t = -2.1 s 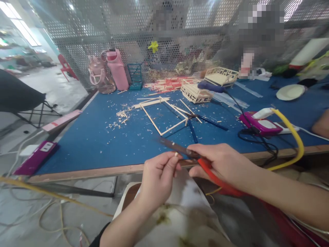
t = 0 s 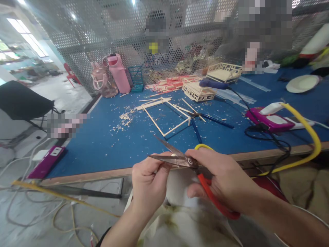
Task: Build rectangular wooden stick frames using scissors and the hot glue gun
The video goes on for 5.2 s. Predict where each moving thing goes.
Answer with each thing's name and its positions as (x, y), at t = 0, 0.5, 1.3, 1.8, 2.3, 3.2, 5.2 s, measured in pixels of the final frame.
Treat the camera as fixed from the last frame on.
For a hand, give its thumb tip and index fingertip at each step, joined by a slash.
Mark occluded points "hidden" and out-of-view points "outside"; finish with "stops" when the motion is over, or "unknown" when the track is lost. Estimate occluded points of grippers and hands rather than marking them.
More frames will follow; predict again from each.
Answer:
scissors with red and yellow handles: (193, 163) (196, 164) (224, 144) (233, 126) (238, 133) (195, 156) hidden
short wooden stick piece: (174, 156) (173, 155) (176, 154) (170, 147) (172, 144) hidden hidden
left hand: (169, 159)/(179, 157) (174, 159)/(184, 161) (181, 156)/(181, 152) (173, 147)/(171, 145) (175, 142)/(176, 148) (170, 154)/(181, 160) unknown
right hand: (180, 190)/(181, 158) (184, 183)/(190, 168) (208, 151)/(209, 147) (234, 126)/(236, 125) (228, 139)/(225, 129) (187, 172)/(190, 155) unknown

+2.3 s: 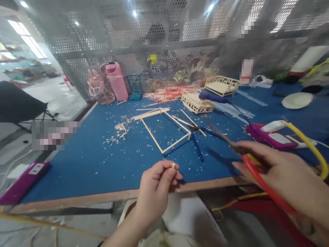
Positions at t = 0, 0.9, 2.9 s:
scissors with red and yellow handles: (242, 152) (198, 177) hidden
left hand: (178, 167)/(178, 171) (171, 178)/(184, 187) unknown
right hand: (234, 161)/(230, 148) (191, 202)/(193, 179) unknown

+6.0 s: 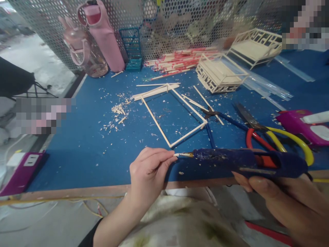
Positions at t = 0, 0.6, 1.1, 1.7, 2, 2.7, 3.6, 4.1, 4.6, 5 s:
short wooden stick piece: (176, 155) (167, 148) (165, 149) (163, 151) (166, 150) (169, 148) (171, 148) (172, 148) (167, 148) (168, 149)
blue hot glue gun: hidden (297, 123) (227, 56) (235, 68) stops
left hand: (173, 155)/(176, 156) (164, 152)/(166, 153) unknown

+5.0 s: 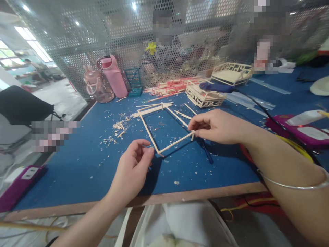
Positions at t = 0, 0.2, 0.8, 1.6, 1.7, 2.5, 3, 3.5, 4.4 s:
scissors with red and yellow handles: (250, 142) (250, 142) (250, 142) (250, 142) (250, 142) (250, 142) (234, 117) (236, 116) (239, 115)
short wooden stick piece: (161, 156) (163, 155) (164, 155) (162, 155) (162, 155) (162, 155) (162, 155) (162, 155) (152, 154)
blue-handled pliers: (207, 143) (207, 143) (207, 143) (207, 143) (207, 143) (205, 127) (205, 122) stops
left hand: (154, 147)/(152, 146) (161, 145)/(156, 146) (163, 146)/(159, 152) (125, 102)/(121, 100) (128, 105)/(125, 104) (151, 129)/(156, 132) (152, 131)/(155, 135) (149, 132)/(152, 126) (151, 154)/(152, 144)
right hand: (197, 134)/(191, 134) (199, 133)/(192, 134) (198, 133)/(193, 133) (217, 109)/(211, 110) (215, 133)/(213, 130) (218, 139)/(209, 142) (241, 130)/(236, 126) (211, 121)/(193, 112) (184, 139)/(178, 139)

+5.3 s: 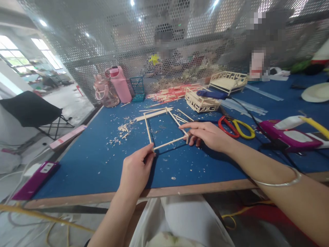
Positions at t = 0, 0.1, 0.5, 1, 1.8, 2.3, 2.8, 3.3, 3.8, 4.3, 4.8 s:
right hand: (188, 132)/(178, 131) (189, 132)/(181, 135) (185, 137)/(183, 140) (186, 137)/(182, 139) (186, 138)/(184, 140) (187, 138)/(185, 140) (187, 138)/(186, 140) (185, 139)/(183, 141) stops

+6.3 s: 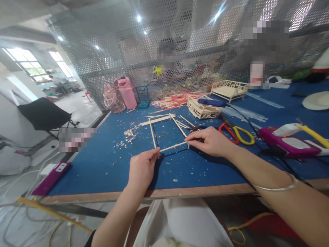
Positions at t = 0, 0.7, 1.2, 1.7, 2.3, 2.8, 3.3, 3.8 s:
left hand: (155, 154)/(161, 149) (155, 153)/(161, 149) (157, 156)/(154, 141) (139, 157)/(141, 155) (146, 166)/(152, 163) (173, 201)/(188, 204) (163, 182)/(166, 176) (183, 211)/(187, 188)
right hand: (189, 141)/(185, 144) (188, 142)/(184, 144) (190, 142)/(182, 140) (198, 125)/(196, 122) (232, 138)/(226, 149) outside/(174, 210) (229, 241)/(201, 173) (258, 228)/(197, 171)

